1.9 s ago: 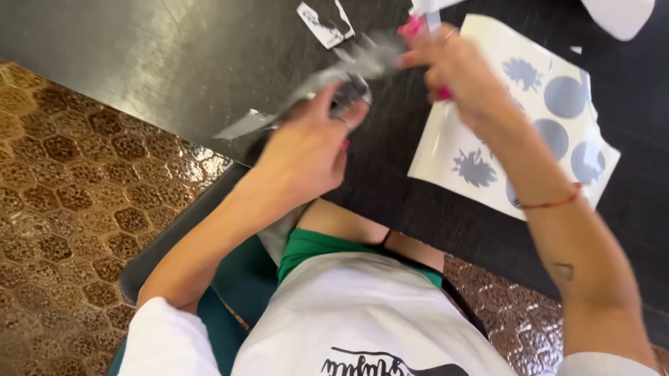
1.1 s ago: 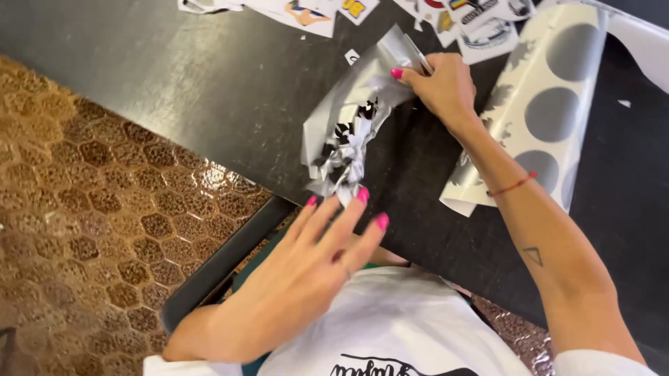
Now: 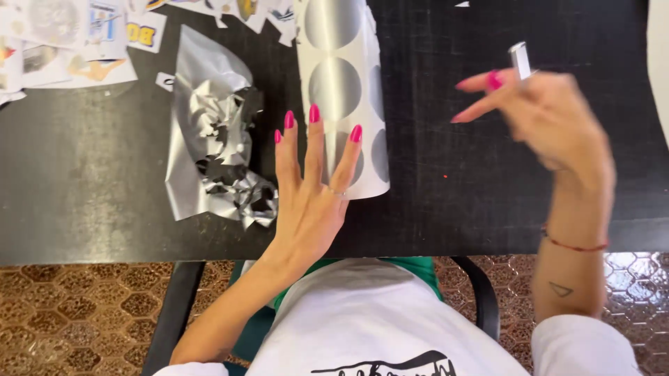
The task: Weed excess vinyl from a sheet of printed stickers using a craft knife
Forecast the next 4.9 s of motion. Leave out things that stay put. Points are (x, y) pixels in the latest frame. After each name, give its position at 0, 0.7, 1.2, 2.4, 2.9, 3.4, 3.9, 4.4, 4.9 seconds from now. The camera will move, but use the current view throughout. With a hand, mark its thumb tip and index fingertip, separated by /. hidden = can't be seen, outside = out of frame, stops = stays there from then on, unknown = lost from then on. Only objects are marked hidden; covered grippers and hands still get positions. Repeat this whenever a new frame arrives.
silver craft knife: (522, 69) (497, 12) (534, 177) (541, 97) (547, 119) (548, 137) (433, 95) (427, 92) (427, 93)
white sheet with silver stickers: (343, 94) (413, 90) (462, 141) (421, 135) (449, 135) (470, 136) (479, 130) (468, 119) (468, 119)
left hand: (322, 169)/(357, 135) (366, 203)/(361, 171) (436, 222)/(446, 213) (439, 145)/(453, 99) (439, 157)/(488, 157) (437, 162)/(421, 107) (409, 160)/(400, 103) (403, 136)/(396, 101) (396, 135)/(404, 114)
right hand: (492, 77)/(462, 98) (466, 46)/(468, 50) (496, 198)/(515, 214) (542, 91)/(533, 96) (543, 117)/(539, 123) (525, 138)/(528, 136) (462, 77)/(445, 86) (431, 75)/(437, 80) (430, 75)/(433, 82)

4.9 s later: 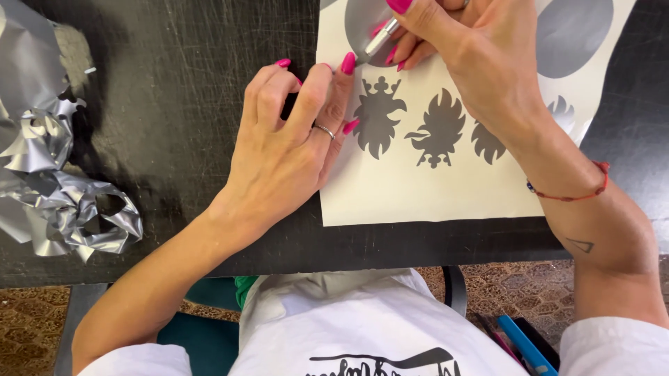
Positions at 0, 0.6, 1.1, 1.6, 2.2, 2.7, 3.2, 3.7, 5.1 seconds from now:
silver craft knife: (387, 33) (398, 20) (434, 39) (467, 57) stops
white sheet with silver stickers: (460, 89) (460, 89) (453, 105) (449, 94) (459, 88) stops
tiny silver vinyl sliver: (359, 62) (341, 57) (376, 72) (407, 86) (403, 90) stops
left hand: (334, 109)/(344, 75) (343, 127)/(297, 49) (350, 180)/(342, 68) (381, 161)/(350, 65) stops
right hand: outside/(400, 9) outside/(415, 6) (479, 9)/(459, 25) (491, 31)/(490, 47) (482, 36)/(479, 58) (481, 33)/(477, 58) (482, 31)/(482, 54) (482, 36)/(484, 51) (480, 28)/(480, 47)

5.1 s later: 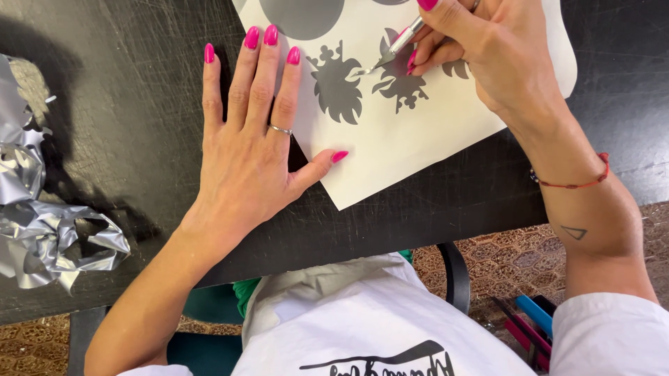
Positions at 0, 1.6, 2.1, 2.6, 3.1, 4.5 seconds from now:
silver craft knife: (411, 34) hidden outside outside (409, 29) (405, 26)
tiny silver vinyl sliver: (360, 73) hidden (424, 26) (389, 49) (358, 70) (360, 66)
left hand: (351, 143)/(297, 54) (341, 139)/(288, 41) (346, 141)/(290, 45) (348, 139)/(290, 46) (348, 139)/(290, 47) (338, 123)/(349, 61)

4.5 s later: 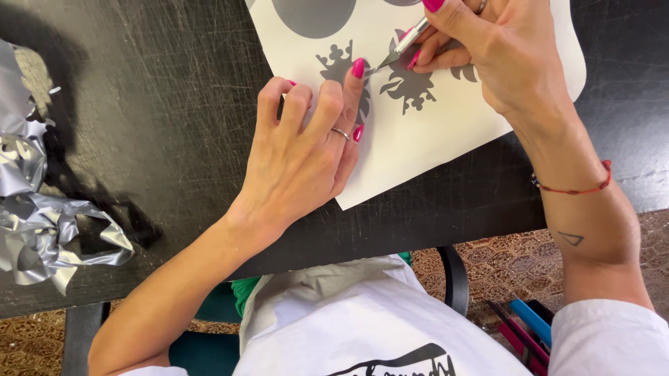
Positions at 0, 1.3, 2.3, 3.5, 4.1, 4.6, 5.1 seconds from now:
right hand: (426, 3)/(429, 20) outside/(427, 6) (419, 1)/(432, 14) outside/(440, 8) outside/(437, 21) outside/(439, 13) (420, 1)/(439, 13)

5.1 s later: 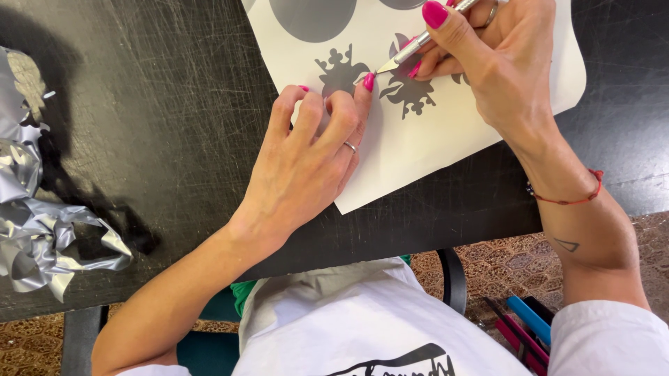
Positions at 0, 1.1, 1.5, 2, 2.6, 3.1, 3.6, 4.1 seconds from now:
silver craft knife: (422, 39) (430, 34) outside (438, 7) (428, 23) (418, 28) (489, 25) (484, 33)
left hand: (349, 122)/(367, 81) (342, 131)/(355, 86) (344, 135)/(349, 77) (352, 127)/(378, 67) (375, 58)/(334, 73) (364, 134)/(365, 120) (360, 124)/(358, 124) (352, 129)/(371, 106)
right hand: (423, 5)/(442, 16) outside/(440, 19) outside outside (459, 17)/(471, 14) (472, 6)/(445, 25) (427, 45)/(463, 26) (418, 54)/(447, 46)

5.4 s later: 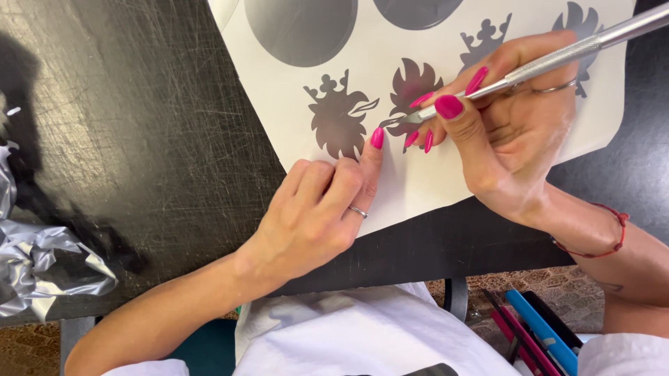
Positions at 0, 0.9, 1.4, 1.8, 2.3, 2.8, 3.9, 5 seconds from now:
silver craft knife: (535, 69) (519, 85) (593, 93) (576, 63) (583, 61) (578, 63) (583, 55) (597, 105)
white sheet with silver stickers: (416, 81) (416, 81) (374, 67) (322, 80) (331, 63) stops
left hand: (348, 164)/(379, 144) (372, 146)/(372, 140) (290, 108)/(298, 116) (338, 162)/(343, 191) (388, 173)/(382, 187) (395, 167)/(386, 181) (388, 123)/(401, 91) (394, 161)/(409, 145)
right hand: (443, 94)/(493, 79) (420, 127)/(439, 148) (503, 107)/(547, 91) (506, 68)/(533, 60) (481, 69)/(542, 55) (476, 72)/(535, 60) (460, 81)/(461, 97) (485, 112)/(535, 104)

